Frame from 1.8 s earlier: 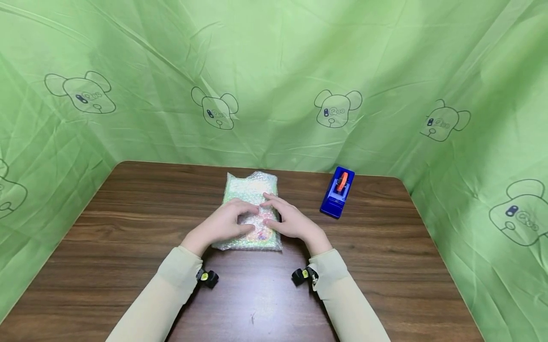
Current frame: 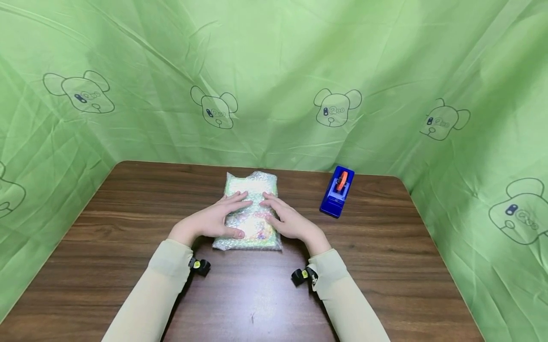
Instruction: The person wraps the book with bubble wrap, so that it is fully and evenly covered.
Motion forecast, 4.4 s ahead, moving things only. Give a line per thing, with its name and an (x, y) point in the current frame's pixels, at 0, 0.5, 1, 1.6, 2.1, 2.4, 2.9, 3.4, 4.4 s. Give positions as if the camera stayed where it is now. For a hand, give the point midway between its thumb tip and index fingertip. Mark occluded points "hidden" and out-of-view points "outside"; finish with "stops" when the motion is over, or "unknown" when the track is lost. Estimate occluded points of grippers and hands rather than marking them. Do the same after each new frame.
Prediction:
right hand: (261, 211) (261, 211) (266, 215) (274, 219) (295, 201) (316, 192) (341, 186) (339, 196) (339, 195)

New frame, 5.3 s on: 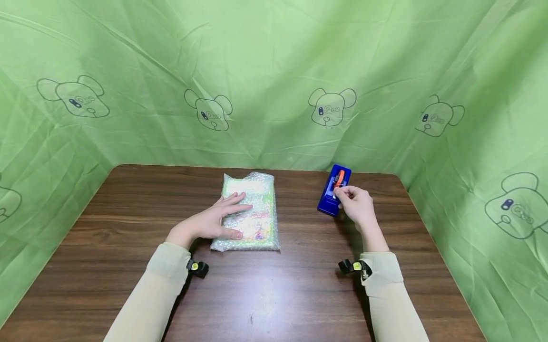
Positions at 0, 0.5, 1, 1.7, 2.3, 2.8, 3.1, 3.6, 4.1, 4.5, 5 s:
strip of clear tape: (334, 192) (335, 191) (335, 194) (334, 198) (333, 202) (332, 205) stops
right hand: (337, 192) (335, 194) (334, 200) (334, 203) (331, 208) stops

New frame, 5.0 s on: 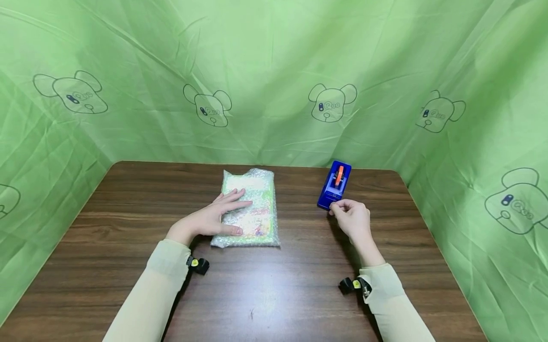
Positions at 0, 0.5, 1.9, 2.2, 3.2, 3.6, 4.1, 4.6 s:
strip of clear tape: (331, 203) (325, 207) (277, 198) (269, 193) (257, 189) (255, 189) (254, 189) (256, 195)
right hand: (332, 208) (326, 210) (277, 201) (269, 197) (255, 191) (253, 192) (251, 193) (256, 194)

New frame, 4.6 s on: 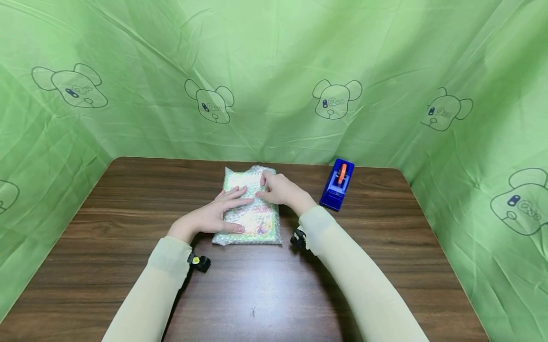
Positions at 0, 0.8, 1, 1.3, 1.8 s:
right hand: (258, 192) (268, 190) (268, 191) (271, 193) (290, 210)

